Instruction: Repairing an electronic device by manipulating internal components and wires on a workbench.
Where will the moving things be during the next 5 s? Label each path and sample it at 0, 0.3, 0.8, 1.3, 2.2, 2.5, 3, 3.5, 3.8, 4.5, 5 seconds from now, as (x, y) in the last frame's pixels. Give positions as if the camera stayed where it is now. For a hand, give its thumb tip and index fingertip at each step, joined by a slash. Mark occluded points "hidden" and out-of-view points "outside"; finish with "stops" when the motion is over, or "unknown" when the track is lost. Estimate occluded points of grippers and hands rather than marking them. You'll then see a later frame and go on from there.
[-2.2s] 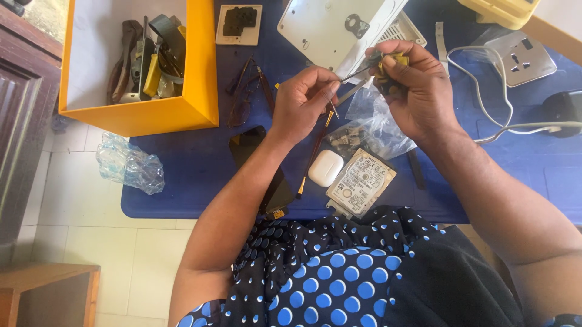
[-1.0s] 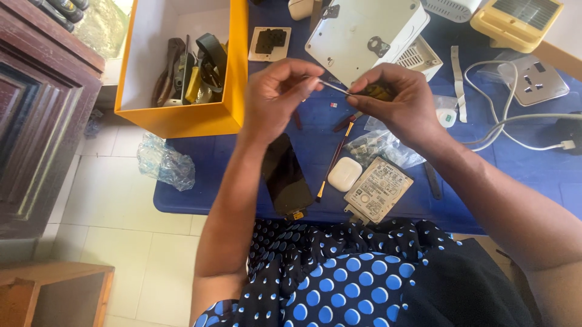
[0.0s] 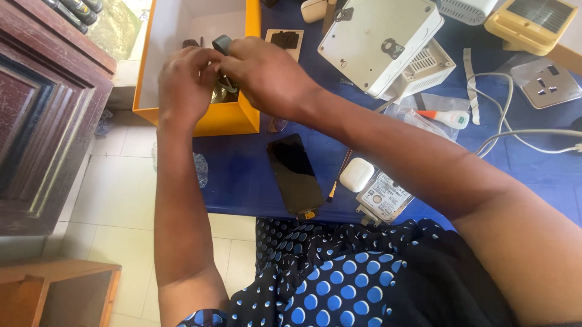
bent metal hex key: (223, 82) hidden hidden hidden (228, 71) stops
yellow and dark patterned cloth: hidden hidden hidden hidden hidden (345, 87) (384, 95) (394, 95) (399, 88) (397, 105) (388, 105)
metal file with dark red handle: (378, 108) (378, 108) (378, 108) (378, 108) (378, 108) (378, 108) (378, 108) (381, 111) (383, 111) (383, 81) (388, 75)
left hand: (215, 64)/(217, 59) (200, 66)/(211, 58) (191, 65)/(198, 57) (207, 60)/(202, 58) (222, 66)/(200, 46) (245, 86)/(209, 39) (347, 102)/(341, 104) (363, 121)/(357, 116) (365, 118)/(360, 117) (357, 100)/(360, 98) (359, 102)/(362, 100)
right hand: (237, 74)/(227, 67) (209, 79)/(197, 69) (201, 96)/(185, 85) (206, 102)/(210, 101) (301, 69)/(306, 71) (321, 87)/(327, 91) (360, 101)/(363, 102) (378, 83)/(378, 88) (385, 78)/(386, 83) (410, 77)/(390, 88) (390, 99)/(386, 83)

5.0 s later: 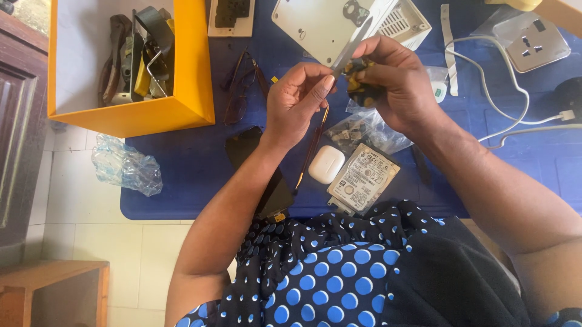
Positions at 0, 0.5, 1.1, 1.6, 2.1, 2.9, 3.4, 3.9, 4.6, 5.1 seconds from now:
yellow and dark patterned cloth: (362, 82) (353, 80) (342, 69) (344, 76) (350, 73) (368, 58) (384, 44) (383, 45) (343, 74) (348, 76)
metal file with dark red handle: (346, 55) (346, 51) (344, 47) (353, 54) (357, 56) (350, 74) (353, 70) (350, 65) (345, 52) (352, 50)
left hand: (329, 82)/(333, 78) (333, 86)/(333, 76) (329, 85)/(331, 74) (334, 90)/(336, 78) stops
right hand: (364, 75)/(357, 57) (356, 65)/(362, 57) (363, 84)/(344, 48) (348, 78)/(349, 41) (352, 75)/(356, 38) (371, 57)/(379, 22) (388, 41)/(399, 8) (390, 38)/(398, 13) (352, 69)/(350, 52) (334, 93)/(330, 65)

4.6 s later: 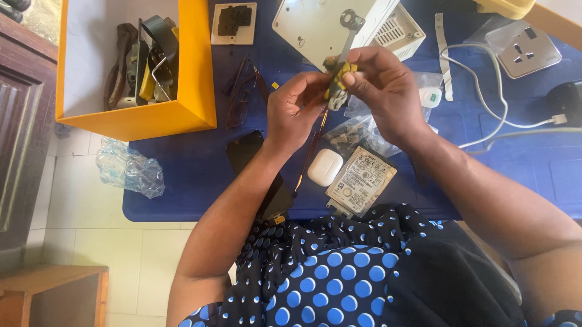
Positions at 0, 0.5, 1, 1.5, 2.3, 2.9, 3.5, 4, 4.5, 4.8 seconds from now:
yellow and dark patterned cloth: (341, 80) (347, 82) (366, 64) (394, 43) (362, 72) (352, 90) (339, 110) (353, 92) (346, 106) (350, 103)
metal file with dark red handle: (343, 59) (349, 57) (357, 59) (353, 72) (338, 60) (339, 60) (329, 63) (330, 65) (309, 54) (315, 64)
left hand: (332, 94)/(334, 78) (333, 97)/(334, 79) (339, 100)/(339, 88) (340, 103)/(339, 97) (331, 97)/(335, 73) (328, 91)/(335, 75) (324, 88)/(327, 77) (328, 91)/(329, 83) (310, 81)/(312, 74) (316, 94)/(321, 89)
right hand: (350, 75)/(349, 59) (332, 99)/(329, 71) (350, 75)/(347, 61) (382, 48)/(380, 37) (350, 77)/(356, 62) (340, 89)/(361, 75) (337, 108)/(345, 97) (337, 99)/(354, 80) (333, 117)/(340, 98) (339, 104)/(339, 97)

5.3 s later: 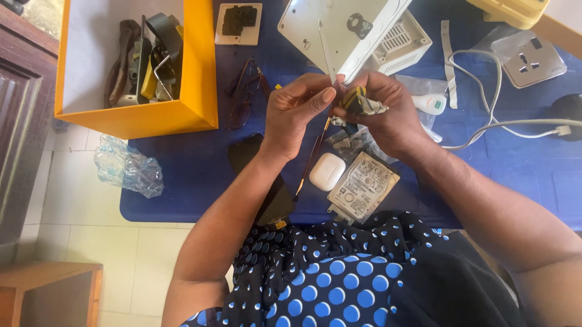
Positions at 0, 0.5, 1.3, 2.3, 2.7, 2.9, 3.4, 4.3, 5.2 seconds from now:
yellow and dark patterned cloth: (358, 103) (375, 84) (353, 112) (347, 95) (338, 104) (336, 111) (336, 111) (353, 82) (351, 82)
metal file with dark red handle: (328, 62) (344, 76) (324, 59) (335, 60) (325, 61) (323, 59) (326, 58) (346, 60) (348, 61)
left hand: (329, 94)/(337, 84) (337, 101)/(345, 91) (320, 84)/(328, 75) (328, 91)/(336, 76) (321, 86)/(329, 71) (318, 82)/(326, 68) (317, 80)/(327, 71) (333, 100)/(340, 83) (333, 102)/(339, 80)
right hand: (340, 114)/(347, 97) (355, 88)/(369, 76) (342, 112)/(354, 101) (337, 115)/(345, 89) (341, 118)/(340, 98) (342, 121)/(337, 104) (339, 127)/(334, 108) (353, 97)/(352, 83) (350, 93)/(351, 80)

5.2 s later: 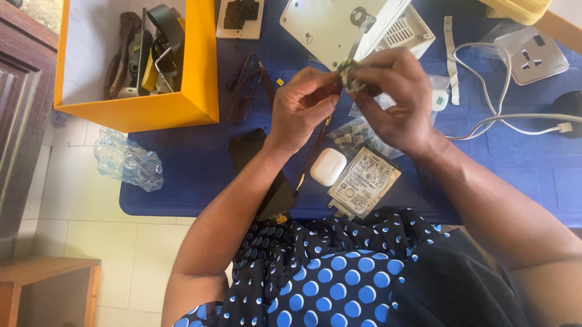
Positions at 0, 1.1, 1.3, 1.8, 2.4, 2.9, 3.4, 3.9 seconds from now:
yellow and dark patterned cloth: (355, 78) (382, 47) (392, 35) (351, 81) (390, 40) (360, 71) (351, 78) (350, 85)
metal file with dark red handle: (351, 56) (355, 69) (355, 67) (343, 55) (358, 68) (351, 67) (349, 60) (336, 50)
left hand: (336, 98)/(342, 76) (339, 103)/(347, 84) (338, 102)/(344, 85) (336, 94)/(338, 71) (342, 105)/(347, 83) (338, 99)/(345, 87) (335, 91)/(332, 74) (327, 84)/(328, 66)
right hand: (353, 89)/(354, 75) (371, 64)/(380, 50) (384, 53)/(399, 37) (352, 95)/(352, 77) (383, 61)/(389, 45) (366, 80)/(364, 69) (353, 94)/(353, 81) (349, 102)/(349, 87)

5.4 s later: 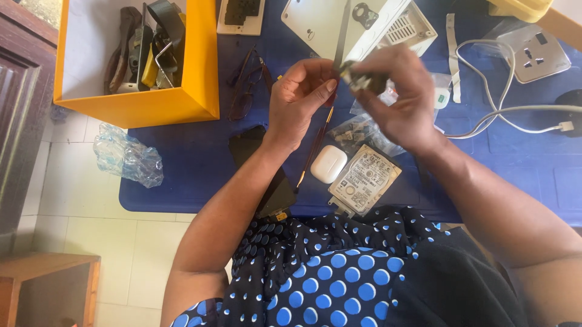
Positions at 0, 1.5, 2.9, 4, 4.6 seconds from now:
yellow and dark patterned cloth: (362, 79) (348, 107) (364, 117) (355, 93) (374, 78)
metal file with dark red handle: (340, 50) (319, 45) (323, 51) (343, 54) (365, 60)
left hand: (333, 84)/(336, 68) (322, 75)/(319, 59) (333, 86)/(340, 69) (335, 91)/(345, 71) (347, 103)/(358, 86)
right hand: (357, 85)/(363, 66) (351, 113)/(339, 102) (352, 94)/(341, 97) (352, 98)/(364, 81) (369, 77)/(382, 74)

